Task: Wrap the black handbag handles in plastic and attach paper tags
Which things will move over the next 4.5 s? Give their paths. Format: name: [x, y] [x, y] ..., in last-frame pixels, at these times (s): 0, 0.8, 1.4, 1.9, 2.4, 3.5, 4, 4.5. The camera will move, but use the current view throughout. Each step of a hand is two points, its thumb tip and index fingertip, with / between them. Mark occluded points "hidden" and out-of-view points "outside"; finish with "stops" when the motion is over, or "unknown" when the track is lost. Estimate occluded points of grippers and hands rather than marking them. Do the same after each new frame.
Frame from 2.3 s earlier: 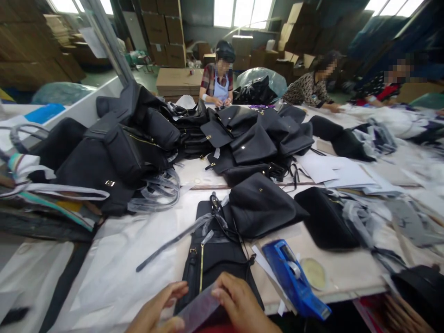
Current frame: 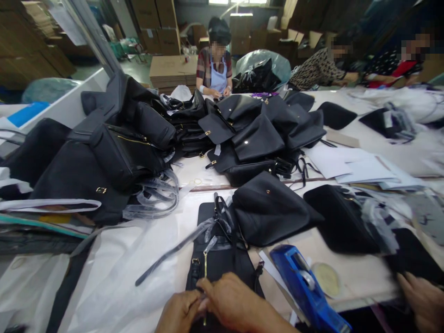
black backpack with gold zipper and straps: [221, 264] [221, 263] [220, 250] [220, 249] [218, 248] [220, 285] [231, 311] [221, 301]
clear plastic strap sleeve: [173, 250] [173, 250] [173, 250] [168, 251] [164, 256] outside outside [198, 308]
clear plastic strap sleeve: [196, 303] [187, 292] [176, 275] [176, 255] [170, 256] outside outside outside
left hand: [205, 301]/[205, 316] [198, 280]/[198, 297] [204, 254]/[205, 269] [209, 225]/[211, 226] [206, 231]/[209, 235] outside unknown
right hand: [209, 306]/[204, 292] [218, 269]/[219, 272] [213, 258]/[211, 258] [222, 227]/[221, 223] [217, 233]/[215, 224] [223, 277]/[223, 278] [218, 298]/[220, 295] [208, 321]/[207, 322]

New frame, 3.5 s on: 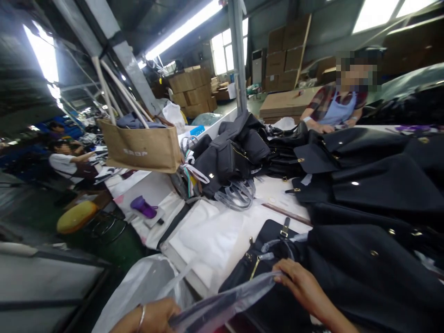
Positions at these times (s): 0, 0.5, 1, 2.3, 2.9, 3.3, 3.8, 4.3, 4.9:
black backpack with gold zipper and straps: [269, 276] [272, 303] [268, 282] [268, 265] [272, 266] [272, 264] [274, 264] [273, 267] [272, 263]
clear plastic strap sleeve: [222, 302] outside [240, 286] [233, 272] [239, 273] [235, 269] [232, 270] [230, 264] [231, 271]
clear plastic strap sleeve: [225, 310] outside [241, 290] [236, 269] [243, 269] [239, 265] [237, 265] [235, 260] [234, 268]
right hand: [274, 275]/[273, 278] [263, 285]/[265, 287] [252, 287]/[250, 287] [261, 265]/[261, 271] [256, 269]/[257, 270] [262, 266]/[263, 265] [254, 265]/[255, 259] [248, 252]/[247, 253] [257, 262]/[256, 265]

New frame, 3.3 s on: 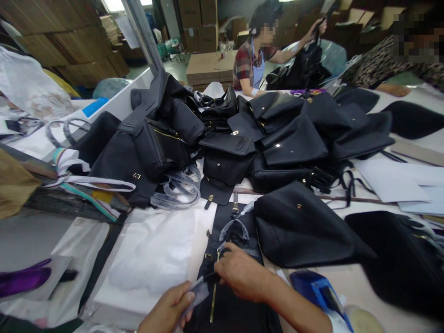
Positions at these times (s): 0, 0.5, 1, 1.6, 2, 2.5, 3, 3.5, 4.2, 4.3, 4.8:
black backpack with gold zipper and straps: [232, 271] [234, 270] [234, 271] [232, 273] [235, 284] [233, 303] [237, 301] [235, 287] [237, 287] [237, 287] [237, 291]
clear plastic strap sleeve: [194, 296] [193, 299] [188, 296] [188, 311] [188, 320] outside outside outside outside outside outside
clear plastic strap sleeve: [196, 299] [194, 301] [189, 300] [189, 315] [190, 324] outside outside outside outside outside outside
left hand: [198, 293]/[194, 311] [201, 291]/[198, 307] [198, 285]/[200, 292] [204, 297]/[202, 301] [205, 319]/[201, 309] [199, 332]/outside [211, 332]/[214, 326] [201, 303]/[202, 311] [217, 304]/[212, 305] [217, 305]/[211, 301] [214, 325]/[209, 314]
right hand: [223, 282]/[223, 278] [214, 289]/[214, 276] [204, 272]/[203, 271] [216, 286]/[216, 285] [198, 310]/[206, 309] [213, 329]/[213, 323] [213, 325]/[215, 322] [214, 319]/[220, 318] [220, 317]/[221, 315] [219, 314]/[222, 313] [218, 309]/[222, 306]

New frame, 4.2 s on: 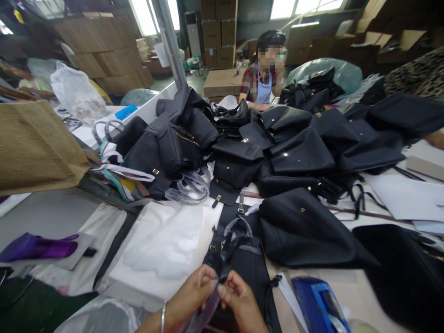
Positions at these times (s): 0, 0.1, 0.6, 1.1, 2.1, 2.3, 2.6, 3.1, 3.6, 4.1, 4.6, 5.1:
black backpack with gold zipper and straps: [239, 268] [239, 269] [238, 272] [238, 271] [244, 270] [241, 271] [243, 279] [243, 279] [240, 276] [239, 273] stops
clear plastic strap sleeve: [206, 307] [206, 309] [205, 311] [205, 307] [217, 297] [211, 294] [202, 308] [200, 301] [199, 290] [201, 291] [203, 304] hidden
clear plastic strap sleeve: [209, 309] [209, 311] [207, 314] [207, 310] [224, 304] [218, 303] [213, 320] [210, 320] [210, 309] [210, 314] [209, 315] [210, 311]
left hand: [220, 279]/[216, 282] [220, 280]/[215, 279] [217, 295]/[212, 288] [216, 294]/[214, 289] [219, 292]/[223, 295] [220, 300]/[224, 293] [221, 302]/[222, 291] [218, 301]/[216, 288] [213, 293]/[210, 279] [218, 293]/[213, 283] [214, 288]/[212, 295] [217, 287]/[219, 293]
right hand: [223, 288]/[223, 291] [222, 286]/[224, 290] [221, 282]/[224, 284] [223, 277]/[228, 283] [231, 278]/[232, 286] [231, 278]/[233, 286] [231, 284]/[234, 293] [232, 290]/[234, 299] [229, 288]/[230, 298] [220, 297]/[226, 292] [221, 298]/[222, 288] [219, 286]/[223, 282]

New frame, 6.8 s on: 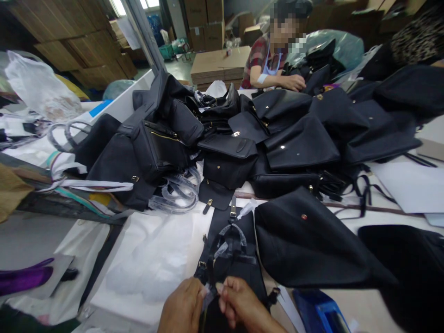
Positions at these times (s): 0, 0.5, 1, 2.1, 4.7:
black backpack with gold zipper and straps: [231, 274] [232, 274] [232, 274] [231, 266] [224, 291]
clear plastic strap sleeve: [206, 298] [203, 289] [209, 279] [169, 297] outside
left hand: [202, 291]/[203, 302] [199, 285]/[202, 293] [203, 279]/[208, 284] [219, 272]/[223, 276] [180, 325]/[186, 309]
right hand: [218, 283]/[223, 298] [223, 256]/[222, 255] [220, 263]/[216, 264] [228, 261]/[228, 266] [224, 276]/[228, 281]

